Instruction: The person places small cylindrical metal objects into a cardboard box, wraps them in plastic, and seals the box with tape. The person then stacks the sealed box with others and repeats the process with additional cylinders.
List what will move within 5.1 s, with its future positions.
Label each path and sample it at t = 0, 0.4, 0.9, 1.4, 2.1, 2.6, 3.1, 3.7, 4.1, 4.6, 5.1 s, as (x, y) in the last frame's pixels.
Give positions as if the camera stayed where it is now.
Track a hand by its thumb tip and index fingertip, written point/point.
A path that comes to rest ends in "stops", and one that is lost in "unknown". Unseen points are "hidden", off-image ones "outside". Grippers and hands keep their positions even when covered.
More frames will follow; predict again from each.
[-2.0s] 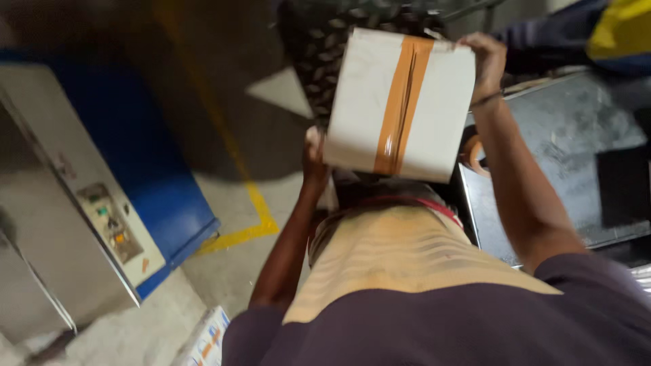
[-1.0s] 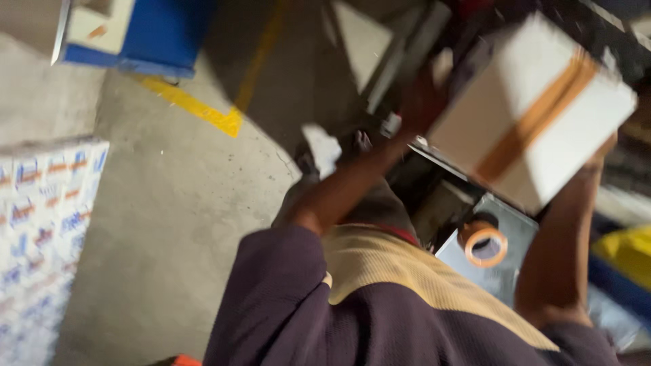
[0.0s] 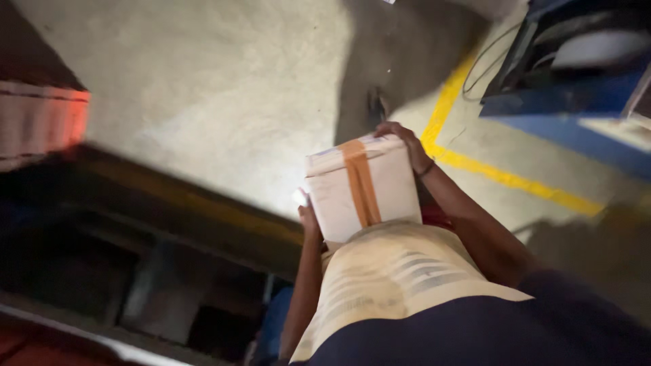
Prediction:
white carton sealed with orange tape: (363, 190) outside outside outside hidden hidden hidden hidden hidden hidden hidden
bundle of small plastic bags: (302, 198) (349, 86) outside (391, 192) (528, 251) (505, 306) outside outside outside outside outside
left hand: (303, 189)/(315, 190) (338, 57)/(350, 60) outside (373, 174)/(373, 173) (499, 262)/(501, 257) (488, 307)/(487, 302) outside outside outside outside outside
right hand: (390, 113)/(372, 118) outside outside (347, 41)/(345, 41) outside unknown

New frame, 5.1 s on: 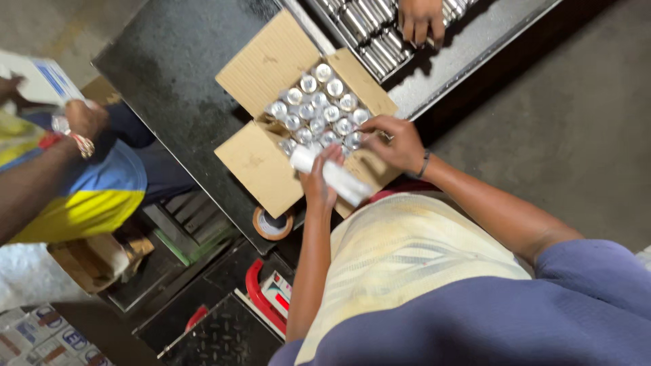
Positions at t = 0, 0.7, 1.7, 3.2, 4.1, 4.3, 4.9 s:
bundle of small plastic bags: (331, 176) (328, 153) (345, 166) (331, 147) (311, 143) (315, 142) (332, 134)
small clear plastic bag: hidden hidden hidden (343, 130) (336, 122) (343, 121) (357, 113)
left hand: (322, 153)/(326, 143) (348, 128)/(344, 125) (329, 136)/(338, 145) (313, 127)/(312, 120) (323, 135)/(318, 144) (330, 130)/(328, 139) (345, 120)/(341, 133)
right hand: (364, 143)/(364, 132) (395, 88)/(389, 56) (383, 106)/(365, 112) (342, 125)/(343, 115) (379, 48)/(391, 32) (394, 35)/(403, 17) (381, 55)/(399, 67)

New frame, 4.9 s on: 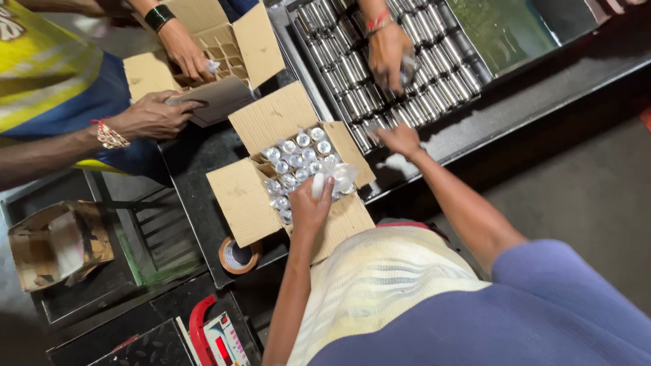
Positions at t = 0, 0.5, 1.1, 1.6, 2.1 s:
bundle of small plastic bags: (317, 188) (317, 210) (291, 254) (295, 222) (299, 201)
shiny metal cylinder: (387, 129) (338, 195) (268, 165) (269, 156) (269, 156)
small clear plastic bag: (341, 175) (334, 196) (269, 164) (269, 156) (269, 156)
left hand: (330, 178)/(326, 189) (316, 185)/(322, 188) (277, 222)/(279, 224) (281, 209)/(284, 196) (318, 200)/(316, 201)
right hand: (375, 137)/(389, 150) (337, 183)/(331, 184) (270, 181)/(265, 169) (292, 207)/(290, 197) (342, 200)/(335, 180)

